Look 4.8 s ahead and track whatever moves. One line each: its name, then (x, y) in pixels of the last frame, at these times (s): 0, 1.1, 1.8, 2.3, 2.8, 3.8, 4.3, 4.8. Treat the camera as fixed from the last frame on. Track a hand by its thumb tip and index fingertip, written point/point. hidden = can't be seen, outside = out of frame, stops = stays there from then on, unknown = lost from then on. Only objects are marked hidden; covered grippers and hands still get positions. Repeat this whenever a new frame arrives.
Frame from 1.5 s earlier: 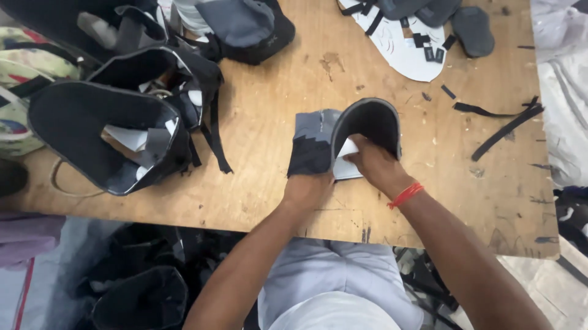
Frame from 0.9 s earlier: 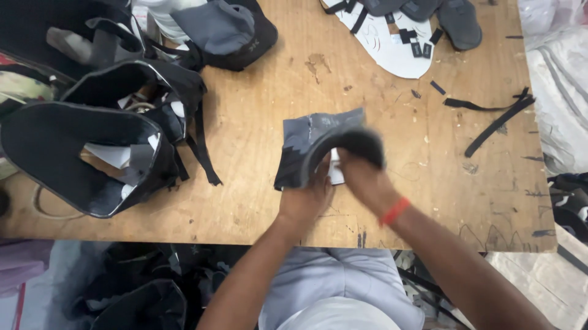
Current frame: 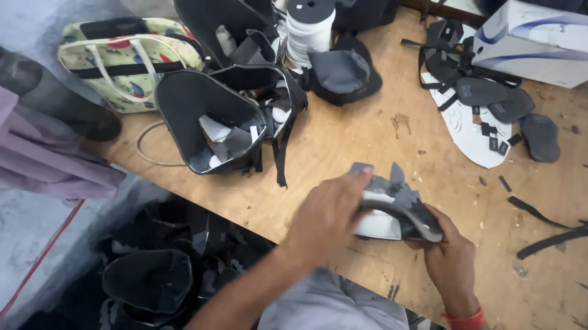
black shoe upper with grey lining: (395, 209) (261, 51) stops
black shoe upper with grey lining: (345, 72) (364, 87) (381, 170) (398, 244) (381, 203) (403, 187) (400, 192) (404, 178)
left hand: (371, 209)/(363, 179) (360, 67)/(365, 39) (351, 223)/(354, 208) (368, 255)/(391, 225) (366, 207)/(376, 186) (398, 193)/(403, 190) (397, 209)/(409, 189) (405, 210)/(400, 190)
right hand: (431, 234)/(429, 205) (387, 249)/(387, 247) (372, 205)/(373, 194) (466, 232)/(454, 219) (471, 270)/(471, 247) (410, 204)/(412, 195) (414, 210)/(411, 211) (398, 181)/(398, 165)

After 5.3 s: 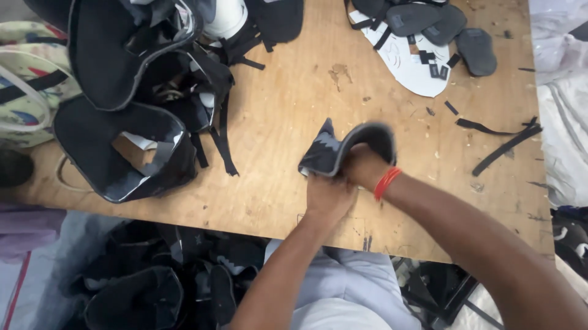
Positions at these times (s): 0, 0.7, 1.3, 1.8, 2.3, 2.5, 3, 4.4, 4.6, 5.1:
black shoe upper with grey lining: (347, 149) (351, 164) (345, 131) (344, 163) (343, 164) (344, 155) (356, 173) (324, 155) (313, 164) (315, 159)
left hand: (351, 178)/(343, 160) (354, 177)/(363, 148) (337, 156)/(338, 150) (333, 186)/(340, 167) (341, 171)/(352, 160) (344, 158)/(348, 160) (350, 174)/(366, 153) (335, 167)/(337, 162) (317, 168)/(327, 151) (329, 165)/(330, 159)
right hand: (343, 168)/(339, 160) (351, 173)/(344, 152) (360, 189)/(347, 168) (356, 178)/(347, 161) (355, 185)/(353, 177) (356, 180)/(350, 171) (370, 182)/(351, 160) (333, 189)/(338, 166) (335, 173)/(338, 159) (349, 173)/(339, 160)

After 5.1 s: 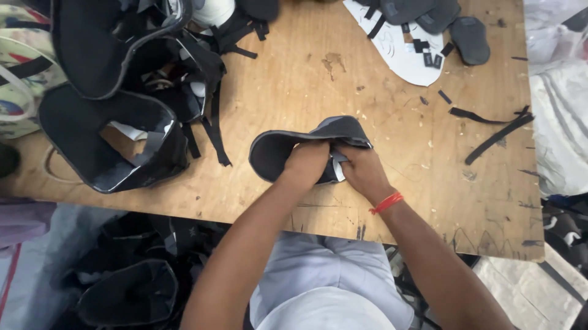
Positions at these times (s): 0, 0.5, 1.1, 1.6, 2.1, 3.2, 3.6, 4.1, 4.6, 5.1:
black shoe upper with grey lining: (311, 147) (309, 156) (319, 152) (318, 153) (318, 169) (318, 162) (302, 166) (337, 148) (350, 153) (351, 152)
left hand: (325, 154)/(326, 147) (315, 165)/(321, 140) (332, 156)/(338, 141) (327, 156)/(331, 141) (319, 181)/(321, 160) (327, 204)/(325, 185) (335, 195)/(339, 169) (324, 168)/(320, 146) (320, 160)/(319, 142) (316, 155)/(317, 144)
right hand: (345, 161)/(335, 148) (340, 166)/(330, 157) (349, 163)/(341, 153) (343, 176)/(339, 164) (329, 207)/(332, 182) (321, 180)/(318, 169) (338, 146)/(333, 127) (333, 178)/(320, 165) (337, 157)/(326, 139) (327, 166)/(328, 137)

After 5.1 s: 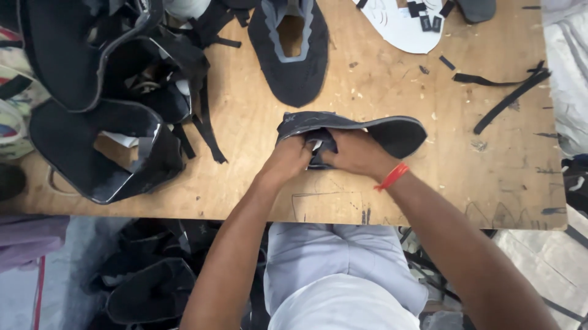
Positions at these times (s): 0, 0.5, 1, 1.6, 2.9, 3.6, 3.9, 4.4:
black shoe upper with grey lining: (347, 136) (354, 133) (345, 136) (339, 146) (238, 275) hidden hidden hidden
black shoe upper with grey lining: (289, 48) (289, 48) (289, 48) (289, 48) (289, 48) (321, 114) (361, 209) (356, 226)
left hand: (312, 142)/(313, 130) (316, 155)/(319, 140) (322, 172)/(320, 147) (342, 196)/(324, 151) (270, 227)/(268, 220) (337, 135)/(330, 133) (339, 198)/(337, 183) (272, 71)/(282, 70)
right hand: (322, 153)/(322, 123) (343, 131)/(339, 121) (344, 148)/(334, 137) (348, 187)/(332, 174) (336, 232)/(309, 226) (388, 200)/(406, 172) (390, 194)/(376, 158) (396, 189)/(374, 169)

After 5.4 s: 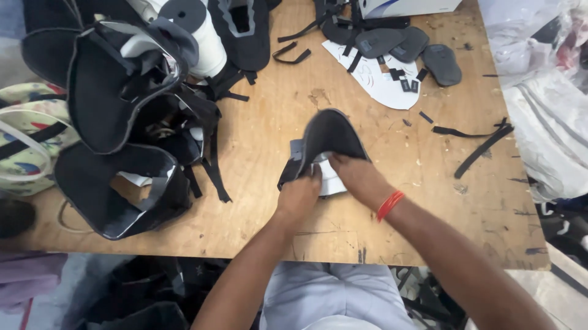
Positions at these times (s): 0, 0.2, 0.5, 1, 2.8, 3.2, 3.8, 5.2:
black shoe upper with grey lining: (323, 151) (330, 150) (336, 151) (342, 152) (346, 174) (356, 169) (352, 163) (319, 149)
left hand: (310, 185)/(316, 164) (316, 177)/(320, 159) (314, 183)/(315, 178) (313, 186)/(317, 172) unknown
right hand: (341, 174)/(327, 158) (341, 175)/(333, 154) (332, 178)/(335, 158) (342, 172)/(336, 161) (370, 166)/(370, 161) (361, 163)/(362, 155) (337, 199)/(331, 183) (336, 188)/(324, 168)

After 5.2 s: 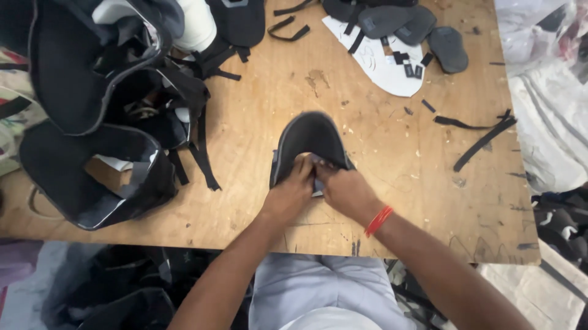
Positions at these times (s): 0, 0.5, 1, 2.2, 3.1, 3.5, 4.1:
black shoe upper with grey lining: (311, 151) (316, 153) (315, 165) (328, 161) (278, 177) (283, 172) (293, 163)
left hand: (302, 183)/(305, 166) (307, 175)/(312, 163) (301, 190)/(307, 166) (339, 205)/(342, 204) (287, 185)/(295, 162) (299, 176)/(303, 165) (307, 171)/(307, 171)
right hand: (328, 184)/(316, 163) (328, 179)/(324, 165) (325, 196)/(323, 178) (301, 193)/(302, 166) (308, 177)/(303, 159) (320, 188)/(314, 174) (321, 182)/(323, 178)

